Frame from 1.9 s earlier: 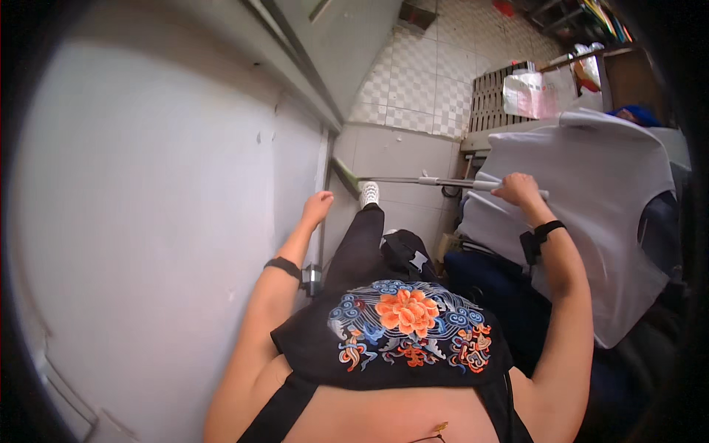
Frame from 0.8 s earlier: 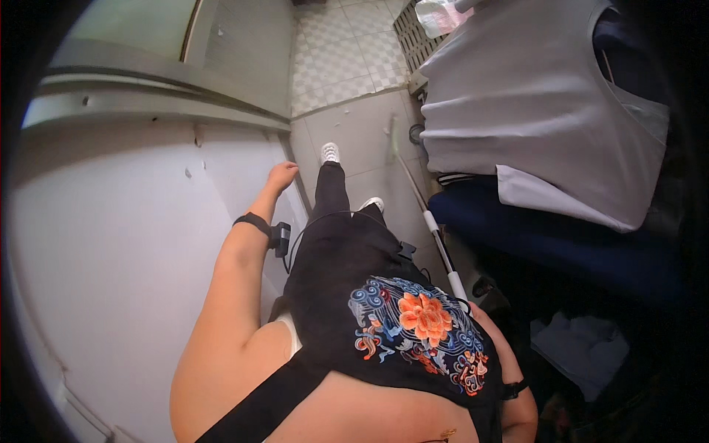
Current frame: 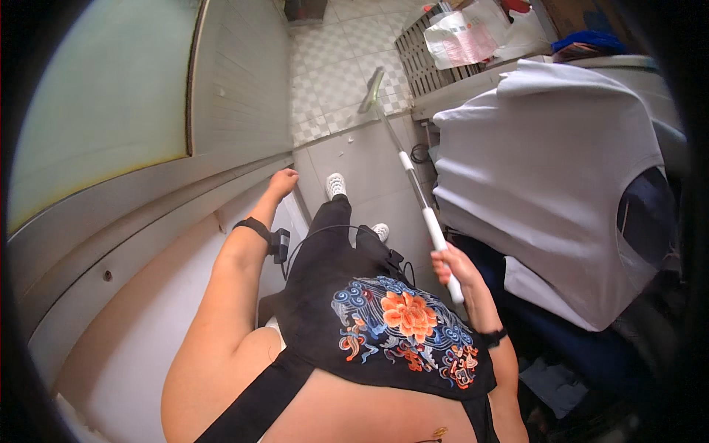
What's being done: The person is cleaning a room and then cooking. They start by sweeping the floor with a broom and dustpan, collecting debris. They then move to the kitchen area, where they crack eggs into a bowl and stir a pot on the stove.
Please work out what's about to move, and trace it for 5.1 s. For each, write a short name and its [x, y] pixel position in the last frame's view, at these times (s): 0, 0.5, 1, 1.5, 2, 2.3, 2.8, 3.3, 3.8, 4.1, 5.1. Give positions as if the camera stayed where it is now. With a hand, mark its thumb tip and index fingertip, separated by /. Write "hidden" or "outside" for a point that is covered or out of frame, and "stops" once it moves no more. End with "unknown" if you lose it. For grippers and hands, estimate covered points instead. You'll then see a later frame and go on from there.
long-handled broom with green head: [405, 161] [416, 176] [396, 128] [395, 147] [383, 132] [384, 64] [382, 42] [395, 32] [410, 9] [424, 20] outside
metal door with frosted glass: [166, 94] [166, 94] [166, 94] [166, 94] [166, 94] [166, 94] [166, 94] [166, 94] [166, 94] [166, 94] [105, 154]
left hand: [296, 177]/[296, 175] [299, 182]/[299, 180] [297, 186]/[297, 181] [316, 224]/[317, 222] [310, 249]/[311, 246] [316, 272]/[317, 270] [288, 187]/[286, 185] [280, 139]/[280, 139] [292, 81]/[291, 82] [295, 27]/[294, 27] [271, 16]/[253, 20]
right hand: [434, 257]/[431, 247] [444, 254]/[448, 250] [451, 212]/[449, 205] [498, 174]/[495, 154] [459, 98]/[444, 87] [470, 21]/[454, 12] [469, 11]/[460, 10] [472, 27]/[471, 26] [490, 9]/[489, 8] [500, 16]/[498, 13] outside

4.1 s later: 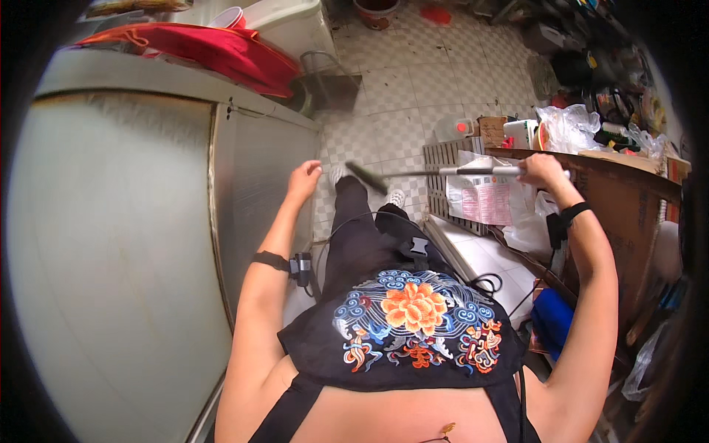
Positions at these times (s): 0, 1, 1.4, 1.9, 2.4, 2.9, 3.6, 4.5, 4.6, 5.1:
long-handled broom with green head: [445, 172] [485, 151] [455, 181] [396, 167] [281, 135] [337, 131] [378, 168] [410, 183] [412, 185] [390, 181]
metal door with frosted glass: [172, 233] [172, 297] [183, 279] [167, 268] [185, 286] [189, 290] [177, 272] [136, 222] [137, 222] [147, 244]
left hand: [318, 170]/[318, 163] [293, 174]/[276, 172] [297, 188]/[280, 184] [289, 224]/[284, 223] [291, 259]/[284, 258] [292, 272]/[283, 268] [294, 226]/[288, 218] [310, 166]/[308, 171] [322, 171]/[318, 176] [319, 166]/[313, 171]
right hand: [524, 180]/[526, 171] [585, 189]/[585, 174] [576, 228]/[576, 200] [526, 203]/[518, 170] [332, 120]/[337, 115] [409, 143]/[418, 149] [445, 214]/[446, 221] [459, 249]/[460, 246] [463, 248]/[458, 252] [435, 245]/[427, 256]

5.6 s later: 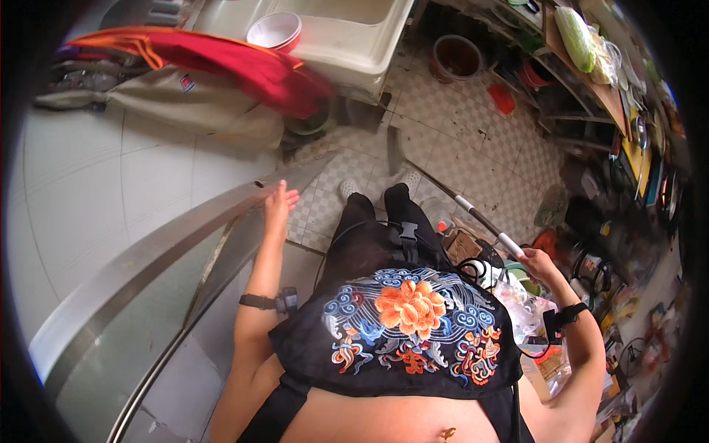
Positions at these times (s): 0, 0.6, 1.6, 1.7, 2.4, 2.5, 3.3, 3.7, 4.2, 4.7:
long-handled broom with green head: [461, 200] [499, 210] [488, 219] [481, 223] [503, 240] [494, 238] [474, 225] [489, 209] [483, 179] [488, 229]
dark dustpan with loop handle: [363, 112] [363, 112] [363, 112] [368, 108] [371, 105] [377, 107] [407, 108] [435, 114] [454, 89] [451, 84]
metal door with frosted glass: [177, 277] [234, 186] hidden hidden hidden hidden hidden hidden hidden hidden
left hand: [283, 182]/[289, 186] [331, 146]/[320, 146] [338, 131]/[317, 129] [341, 126]/[325, 128] [305, 115]/[290, 115] [311, 113]/[302, 121] [355, 124]/[352, 129] [390, 115]/[385, 121] [434, 118]/[422, 124] [430, 103]/[420, 116]
right hand: [519, 256]/[520, 257] [514, 307]/[521, 295] [445, 260]/[444, 264] [443, 288]/[442, 288] [465, 262]/[469, 266] [453, 259]/[457, 262] [430, 243]/[426, 246] [457, 238]/[448, 239] [460, 203]/[457, 206] [460, 241]/[460, 244]

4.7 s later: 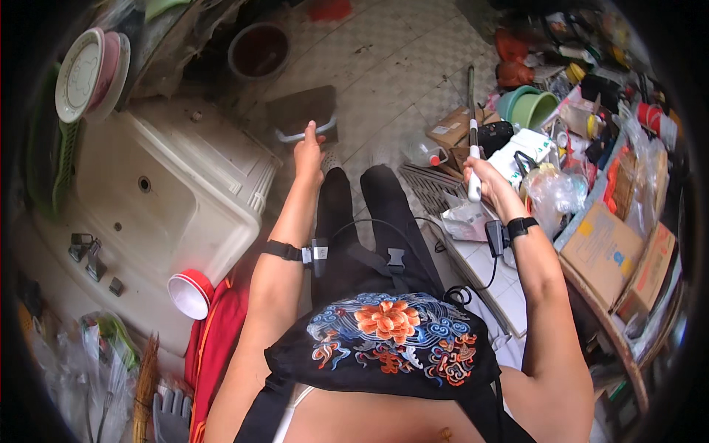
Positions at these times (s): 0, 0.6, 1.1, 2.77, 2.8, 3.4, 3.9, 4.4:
long-handled broom with green head: [473, 127] [465, 113] [428, 112] [418, 95] [420, 92] [474, 75] [491, 85] [490, 86]
dark dustpan with loop handle: [302, 114] [310, 100] [312, 78] [304, 78] [306, 79] [298, 92] [310, 87] [316, 85]
left hand: [312, 124]/[322, 136] [310, 111]/[319, 122] [283, 94]/[293, 104] [265, 77]/[272, 93] [267, 76]/[273, 92] [243, 119]/[260, 125] [254, 114]/[267, 121] [284, 117]/[288, 126]
right hand: [465, 163]/[468, 168] [463, 171]/[464, 177] [410, 123]/[423, 121] [415, 110]/[415, 113] [418, 110]/[417, 113] [457, 79]/[456, 82] [483, 94]/[484, 98] [494, 105]/[491, 105]

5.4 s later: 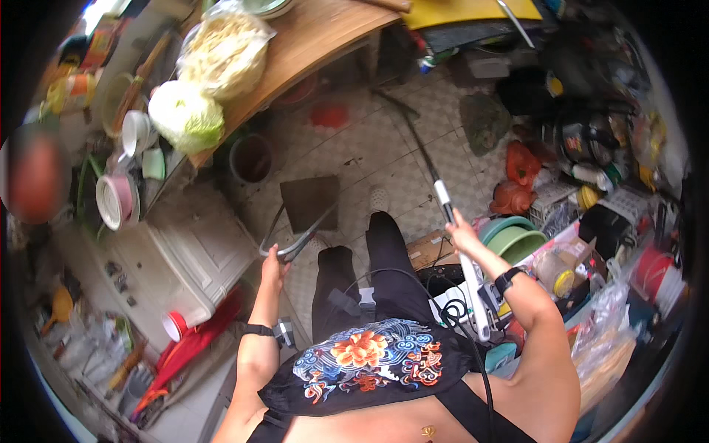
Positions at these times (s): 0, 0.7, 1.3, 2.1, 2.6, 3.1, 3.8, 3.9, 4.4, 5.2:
long-handled broom with green head: [441, 190] [432, 204] [428, 221] [407, 188] [408, 194] [400, 184] [407, 187] [387, 168] [420, 200] [419, 202]
dark dustpan with loop handle: [308, 208] [303, 214] [289, 221] [278, 213] [278, 213] [278, 213] [278, 213] [278, 213] [281, 224] [278, 224]
red plastic bag: [329, 114] [329, 114] [329, 114] [312, 135] [361, 88] hidden hidden hidden hidden hidden
left hand: [274, 246]/[281, 249] [278, 254]/[284, 259] [276, 244]/[271, 255] [329, 147]/[325, 142] [360, 114]/[356, 106] [359, 144]/[361, 137] [274, 273]/[267, 272] [267, 264]/[254, 267] [278, 242]/[272, 245] [284, 244]/[289, 246]
right hand: [448, 226]/[455, 209] [450, 247]/[456, 226] [452, 270]/[456, 248] [435, 271]/[444, 250] [430, 269]/[439, 249] [420, 234]/[426, 213] [435, 222]/[434, 200] [408, 195]/[408, 174] [457, 237]/[455, 213] [461, 239]/[457, 216]

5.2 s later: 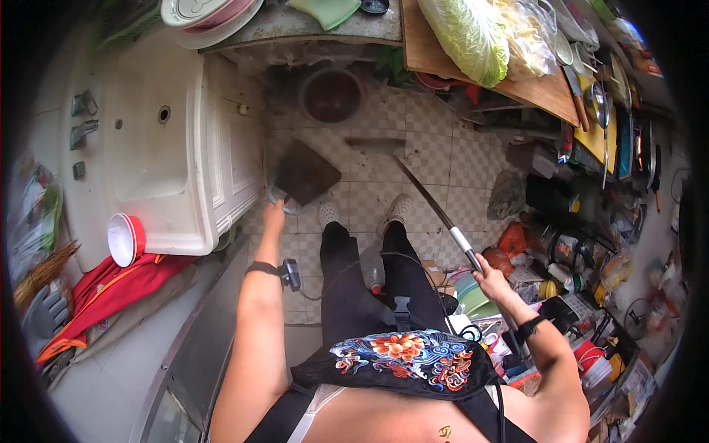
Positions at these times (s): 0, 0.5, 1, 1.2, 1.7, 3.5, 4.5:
long-handled broom with green head: [452, 228] [383, 201] [375, 179] [335, 153] [397, 169] [387, 224] [431, 244]
dark dustpan with loop handle: [304, 175] [301, 199] [298, 215] [291, 215] [289, 215] [283, 224] [287, 213]
left hand: [281, 200]/[281, 204] [274, 237]/[277, 242] [277, 257]/[283, 258] [275, 265]/[281, 264] [274, 265]/[281, 264] [263, 267]/[269, 267] [260, 244]/[265, 249]
right hand: [476, 274]/[479, 254] [402, 232]/[397, 222] [418, 213]/[413, 192] [368, 169]/[357, 152] [457, 202]/[447, 181] [421, 269]/[415, 253] [460, 292]/[464, 278]

